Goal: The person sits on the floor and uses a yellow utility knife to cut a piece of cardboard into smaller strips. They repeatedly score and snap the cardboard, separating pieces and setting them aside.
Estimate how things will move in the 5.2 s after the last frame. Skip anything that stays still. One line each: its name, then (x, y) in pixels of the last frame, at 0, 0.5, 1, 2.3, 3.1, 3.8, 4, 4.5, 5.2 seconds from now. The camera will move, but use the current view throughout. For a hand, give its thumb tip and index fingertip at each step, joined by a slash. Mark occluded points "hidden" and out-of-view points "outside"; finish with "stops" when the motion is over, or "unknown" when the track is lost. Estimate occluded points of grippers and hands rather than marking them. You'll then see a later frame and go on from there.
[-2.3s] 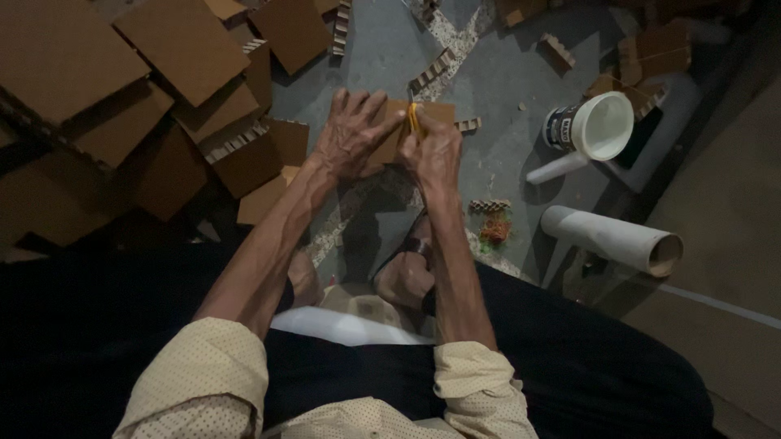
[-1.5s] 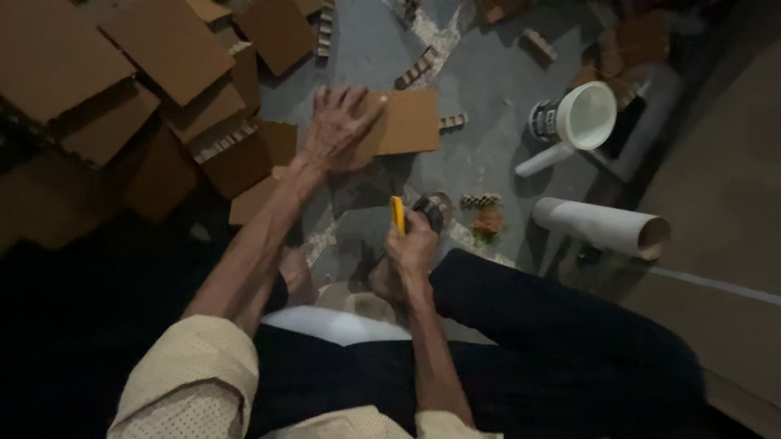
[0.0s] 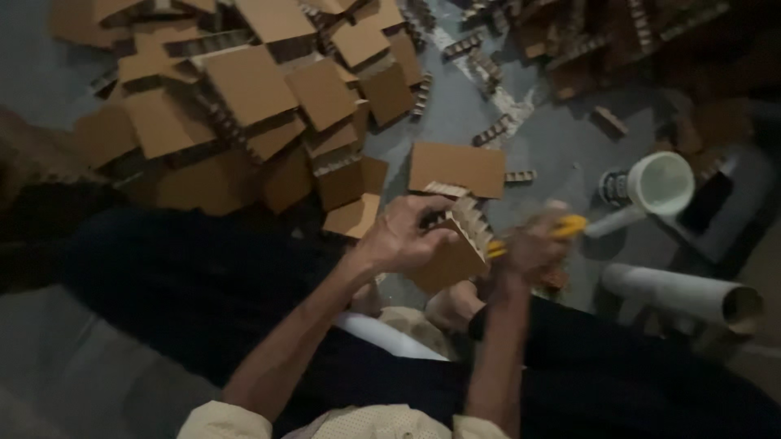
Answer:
yellow utility knife: (537, 237) (521, 228) (609, 159) (476, 164) (470, 226) (485, 178) (486, 179) (486, 180) (485, 174)
brown honeycomb cardboard piece: (442, 246) (274, 111) stops
narrow honeycomb cardboard strip: (473, 222) (493, 235) (691, 132) hidden hidden hidden hidden hidden hidden
left hand: (446, 231)/(448, 204) (249, 109)/(183, 85) (410, 189)/(406, 143) (450, 193)/(461, 146) (446, 197)/(459, 145) (444, 207)/(472, 159) stops
right hand: (547, 207)/(531, 218) (520, 198)/(510, 219) (630, 132)/(608, 119) (479, 171)/(482, 155) (477, 223)/(472, 216) (484, 182)/(494, 161) (486, 183)/(494, 160) (486, 184)/(493, 162) (487, 172)/(489, 157)

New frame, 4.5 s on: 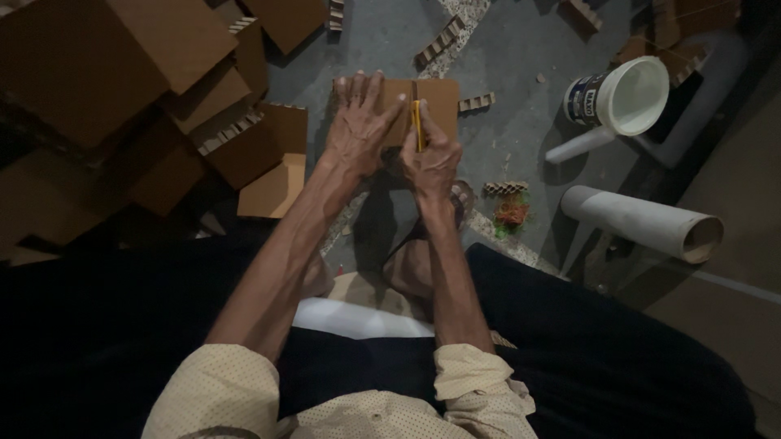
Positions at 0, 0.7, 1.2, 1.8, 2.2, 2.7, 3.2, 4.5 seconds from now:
yellow utility knife: (419, 123) (416, 115) (414, 109) (420, 164) (420, 176) (432, 129) (420, 109) (477, 200)
brown honeycomb cardboard piece: (398, 112) (397, 111) (395, 109) (397, 114) (399, 111) (401, 108) (400, 105) (412, 138)
left hand: (376, 165)/(401, 97) (372, 158)/(403, 94) (378, 161)/(403, 92) (379, 164)/(403, 94) (382, 162)/(403, 93) (384, 161)/(404, 92) (385, 158)/(405, 88) (392, 178)/(402, 88)
right hand: (419, 128)/(426, 99) (419, 114)/(420, 92) (417, 116)/(416, 95) (420, 168)/(419, 137) (421, 184)/(422, 160) (432, 141)/(444, 112) (423, 116)/(428, 90) (475, 154)/(471, 159)

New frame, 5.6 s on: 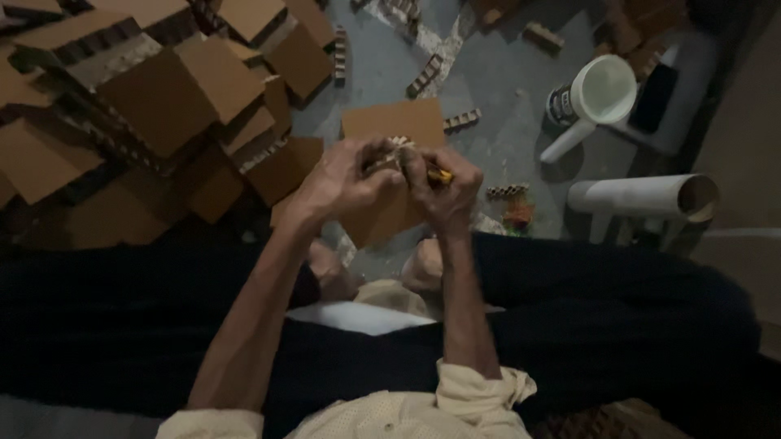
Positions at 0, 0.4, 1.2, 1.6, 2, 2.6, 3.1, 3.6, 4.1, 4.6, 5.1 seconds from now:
yellow utility knife: (437, 176) (487, 186) (494, 92) (450, 151) (401, 103) (406, 119) (433, 149) (416, 125) (415, 124) (413, 125) (412, 111)
brown honeycomb cardboard piece: (384, 198) (294, 111) (127, 110) stops
brown honeycomb cardboard piece: (393, 123) (393, 123) (393, 123) (393, 123) (387, 103) (390, 102) (392, 107) (390, 102) stops
narrow honeycomb cardboard strip: (403, 156) (492, 161) (502, 33) hidden hidden hidden hidden hidden hidden hidden hidden
left hand: (397, 175)/(397, 153) (267, 119)/(258, 74) (273, 112)/(234, 60) (375, 144)/(361, 91) (384, 147)/(391, 101) (387, 157)/(392, 102) (380, 157)/(402, 109) (381, 159)/(402, 110) (381, 160)/(403, 109) (381, 163)/(403, 111) (389, 168)/(404, 111)
right hand: (423, 150)/(422, 155) (518, 133)/(495, 147) (497, 51)/(500, 48) (441, 137)/(443, 125) (404, 104)/(404, 88) (412, 117)/(404, 122) (432, 162)/(438, 138) (416, 131)/(421, 104) (416, 128)/(421, 102) (416, 132)/(420, 104) (415, 117)/(416, 100)

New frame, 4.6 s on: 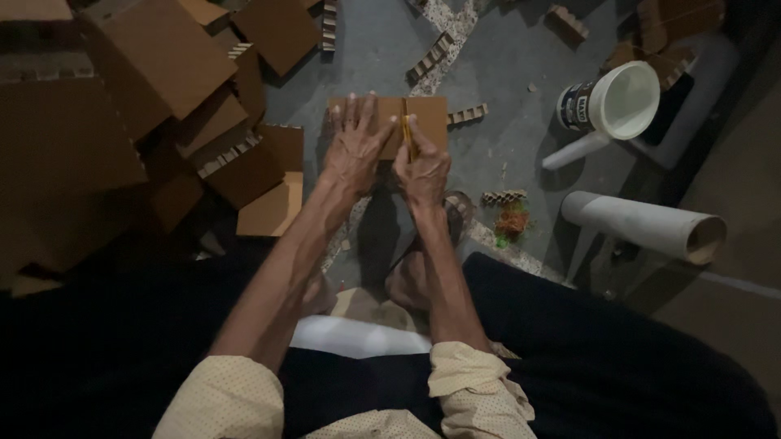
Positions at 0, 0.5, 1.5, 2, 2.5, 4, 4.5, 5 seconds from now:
yellow utility knife: (406, 137) (406, 121) (412, 176) (411, 161) (410, 145) (409, 121) (409, 123) (404, 165)
brown honeycomb cardboard piece: (388, 128) (389, 125) (392, 129) (386, 126) (397, 131) (389, 117) (390, 108) (393, 110)
left hand: (367, 171)/(395, 116) (375, 177)/(396, 116) (376, 173)/(394, 116) (353, 160)/(375, 117) (355, 161)/(365, 129) (374, 162)/(394, 106) (373, 147)/(394, 95) (374, 151)/(394, 97)
right hand: (409, 144)/(415, 114) (408, 128)/(411, 108) (415, 183)/(416, 156) (386, 192)/(380, 180) (406, 174)/(405, 183) (411, 131)/(417, 103) (419, 125)/(409, 116) (401, 178)/(408, 151)

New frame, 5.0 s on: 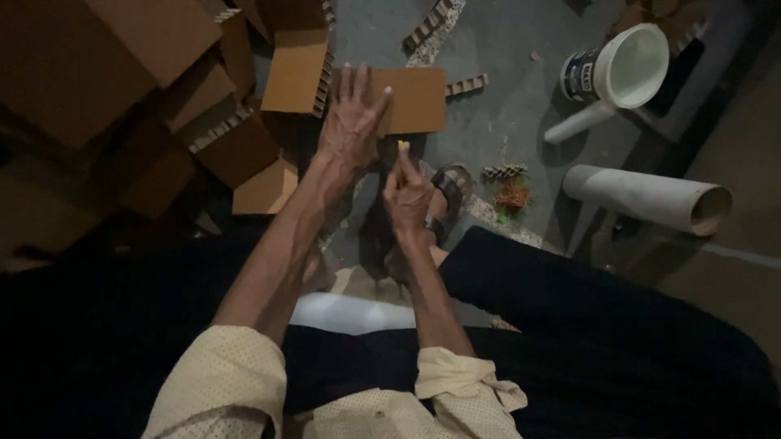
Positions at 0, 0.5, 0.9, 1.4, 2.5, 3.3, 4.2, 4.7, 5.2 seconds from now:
yellow utility knife: (402, 159) (480, 180) (486, 179) (495, 152) (472, 157) (513, 47) (448, 144) stops
brown honeycomb cardboard piece: (297, 55) (297, 55) (297, 55) (297, 55) (297, 55) (297, 55) (297, 25) outside hidden
brown honeycomb cardboard piece: (388, 101) (409, 119) (401, 149) (376, 172) (293, 117) (63, 56) stops
brown honeycomb cardboard piece: hidden hidden hidden (392, 112) (392, 112) (392, 112) (390, 95) (387, 95) (383, 96)
narrow honeycomb cardboard strip: hidden hidden hidden (414, 155) (450, 162) hidden hidden hidden hidden
left hand: (370, 145)/(389, 88) (394, 158)/(392, 75) (400, 126)/(388, 105) (404, 136)/(380, 128) (294, 96)/(295, 41) (115, 66)/outside (328, 78)/(321, 100) outside (363, 135)/(368, 55)
right hand: (399, 172)/(405, 144) (478, 143)/(482, 148) (488, 133)/(474, 152) (467, 132)/(465, 151) (441, 138)/(466, 152) (517, 2)/outside (429, 108)/(441, 118) (425, 112)/(438, 118) (429, 111)/(449, 110)

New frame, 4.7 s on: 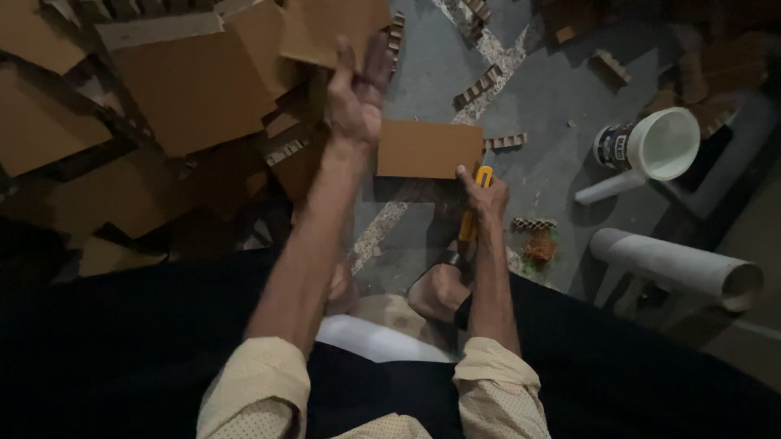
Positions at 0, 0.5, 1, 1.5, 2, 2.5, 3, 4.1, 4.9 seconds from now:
yellow utility knife: (476, 204) (474, 204) (440, 149) (438, 145) (432, 194) (434, 221) (446, 172) (448, 167) (447, 151)
left hand: (344, 59)/(359, 46) (401, 181)/(419, 115) (404, 179)/(422, 116) (405, 175)/(423, 116) (401, 176)/(421, 116) (399, 166)/(435, 122) (411, 187)/(434, 137) (411, 191)/(436, 133) (413, 188)/(438, 131)
right hand: (460, 170)/(471, 177) (465, 171)/(483, 172) (442, 154)/(448, 133) (443, 149)/(443, 132) (436, 189)/(423, 196) (433, 222)/(448, 194) (443, 175)/(456, 149) (446, 171)/(456, 144) (449, 155)/(451, 136)

